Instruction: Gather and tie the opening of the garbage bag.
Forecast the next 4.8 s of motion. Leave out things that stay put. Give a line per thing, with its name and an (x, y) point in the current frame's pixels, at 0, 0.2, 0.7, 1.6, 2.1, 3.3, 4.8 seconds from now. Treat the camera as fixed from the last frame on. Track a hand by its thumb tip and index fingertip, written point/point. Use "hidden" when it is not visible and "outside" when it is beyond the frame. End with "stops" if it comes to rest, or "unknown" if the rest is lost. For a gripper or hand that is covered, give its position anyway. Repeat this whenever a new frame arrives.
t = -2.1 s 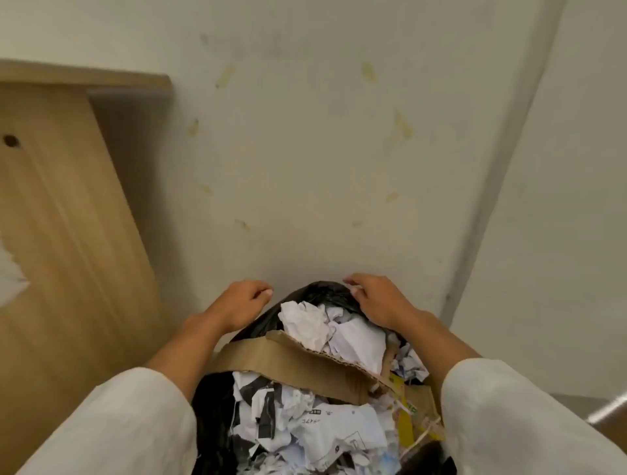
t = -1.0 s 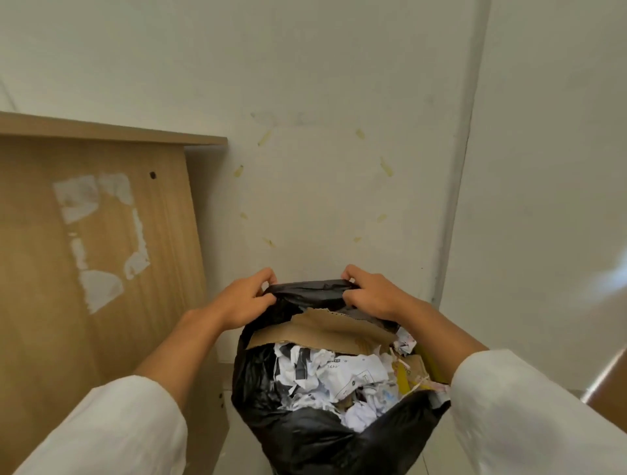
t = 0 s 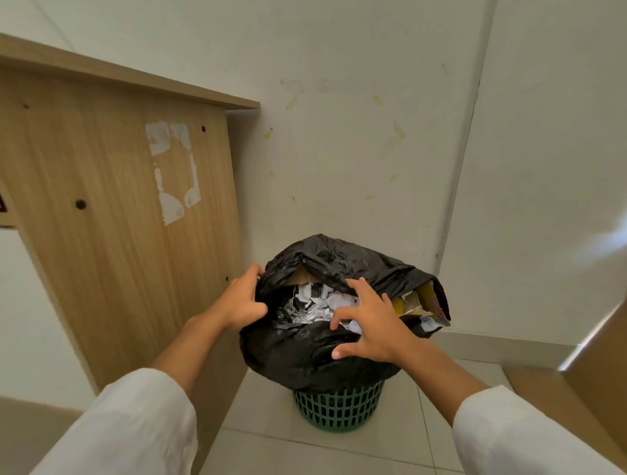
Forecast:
black garbage bag with red drawstring: (333, 315) (332, 314) (333, 314) (347, 291) (342, 281) (336, 290) (342, 297)
left hand: (264, 306)/(269, 285) (273, 303)/(271, 280) (299, 303)/(293, 259) (330, 275)/(323, 273) (319, 243)/(307, 234) (290, 212)/(283, 208) (312, 248)/(296, 261)
right hand: (331, 353)/(333, 328) (338, 328)/(341, 324) (360, 266)/(361, 265) (389, 258)/(380, 264) (369, 249)/(372, 245) (339, 252)/(350, 254) (362, 279)/(352, 268)

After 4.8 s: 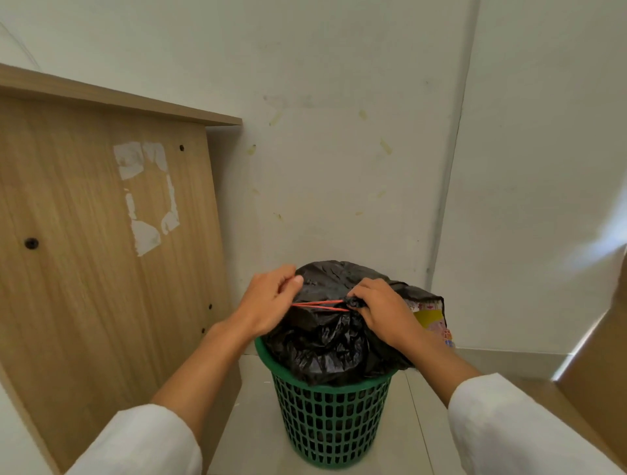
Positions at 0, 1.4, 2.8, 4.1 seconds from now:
black garbage bag with red drawstring: (338, 325) (355, 335) (351, 320) (346, 324)
left hand: (304, 275)/(287, 290) (375, 316)/(387, 296) (406, 277)/(399, 258) (384, 278)/(373, 266)
right hand: (356, 303)/(345, 291) (439, 327)/(426, 330) (417, 240)/(413, 243) (414, 250)/(422, 273)

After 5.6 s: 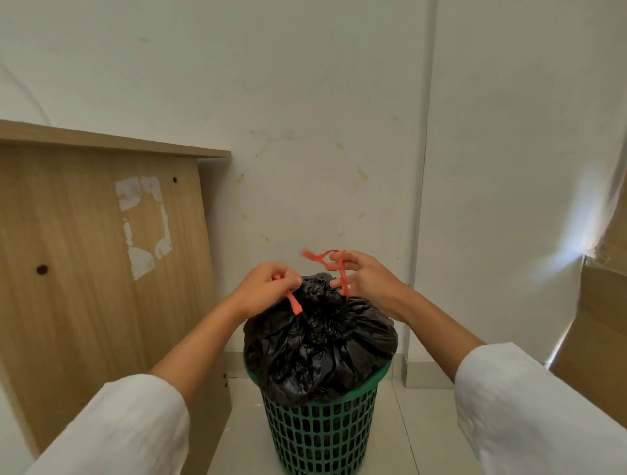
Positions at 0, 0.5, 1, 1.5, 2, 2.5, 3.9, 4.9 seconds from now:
black garbage bag with red drawstring: (319, 341) (319, 341) (317, 341) (312, 337) (320, 336) (322, 337) (329, 337) (332, 335)
left hand: (303, 278)/(299, 292) (310, 284)/(327, 269) (288, 279)/(287, 261) (308, 242)/(306, 250) (312, 264)/(317, 266) (322, 259)/(323, 256) (335, 278)/(333, 248) (327, 263)/(335, 270)
right hand: (347, 283)/(327, 261) (345, 281)/(349, 279) (328, 271)/(323, 271) (310, 276)/(303, 267) (322, 260)/(321, 252) (331, 263)/(329, 254) (344, 252)/(352, 253) (349, 262)/(365, 273)

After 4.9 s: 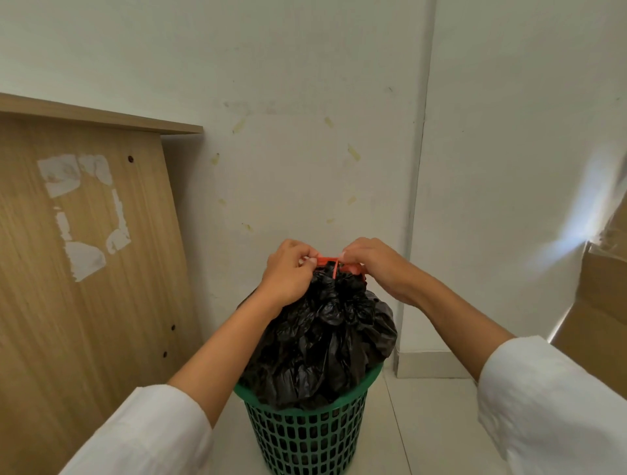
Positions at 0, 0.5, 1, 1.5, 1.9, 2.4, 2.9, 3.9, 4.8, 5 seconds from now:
black garbage bag with red drawstring: (317, 341) (319, 343) (315, 338) (313, 337) (306, 336) (302, 337) (299, 341) (312, 341) stops
left hand: (313, 257)/(321, 265) (306, 262)/(318, 266) (281, 256)/(297, 259) (273, 254)/(268, 260) (271, 256)/(266, 270) (287, 278)/(262, 282) (288, 301)/(271, 268) (313, 315)/(315, 295) (313, 327)/(322, 287) (308, 317)/(310, 295)
right hand: (338, 257)/(356, 270) (352, 273)/(342, 256) (351, 259)/(349, 254) (355, 263)/(351, 267) (365, 278)/(367, 275) (363, 276)/(360, 278) (290, 327)/(312, 287) (350, 340)/(338, 282) (327, 306)/(336, 276) (318, 326)/(318, 284)

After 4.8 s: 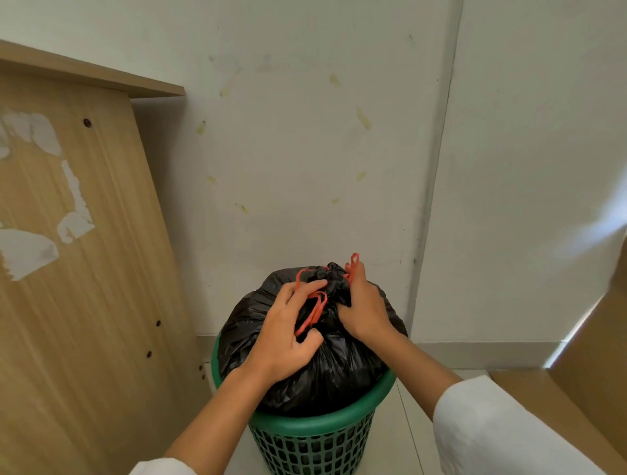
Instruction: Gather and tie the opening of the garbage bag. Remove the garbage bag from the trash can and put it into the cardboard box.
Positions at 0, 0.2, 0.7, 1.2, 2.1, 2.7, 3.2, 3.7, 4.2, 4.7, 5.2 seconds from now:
black garbage bag with red drawstring: (318, 345) (313, 345) (308, 341) (309, 344) (300, 342) (296, 329) (288, 306) (306, 257) (334, 275) (342, 197) outside
left hand: (318, 327)/(329, 280) (311, 313)/(314, 287) (303, 308)/(291, 319) (298, 324)/(294, 328) (243, 354)/(226, 366) (257, 390)/(250, 381) (253, 383)/(224, 366) (243, 396)/(231, 354) (263, 381)/(237, 355) (247, 270)/(235, 256) outside
right hand: (334, 300)/(343, 265) (323, 325)/(323, 275) (310, 329)/(315, 294) (319, 325)/(327, 304) (308, 307)/(324, 316) (309, 262)/(325, 281) (306, 213)/(309, 235) (346, 63)/(338, 91) (385, 44)/(372, 85) outside/(384, 4) outside

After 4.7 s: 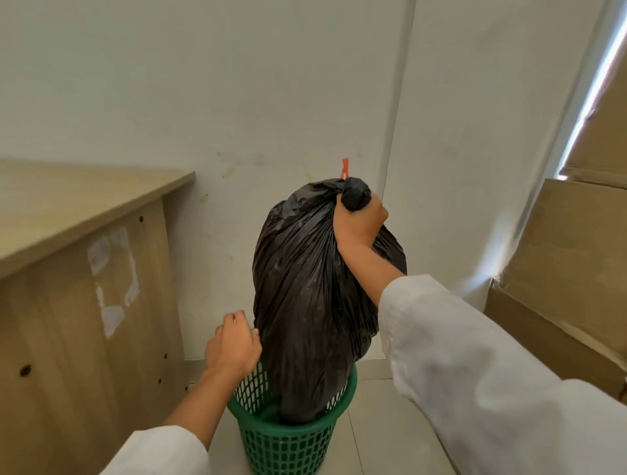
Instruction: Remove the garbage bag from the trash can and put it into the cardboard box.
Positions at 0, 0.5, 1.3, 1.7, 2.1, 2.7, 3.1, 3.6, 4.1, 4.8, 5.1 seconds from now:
black garbage bag with red drawstring: (318, 294) (347, 154) hidden hidden hidden hidden hidden hidden hidden hidden hidden
left hand: (253, 325)/(242, 312) (259, 141)/(255, 135) outside unknown
right hand: (343, 194)/(343, 201) (364, 16)/(369, 25) outside unknown

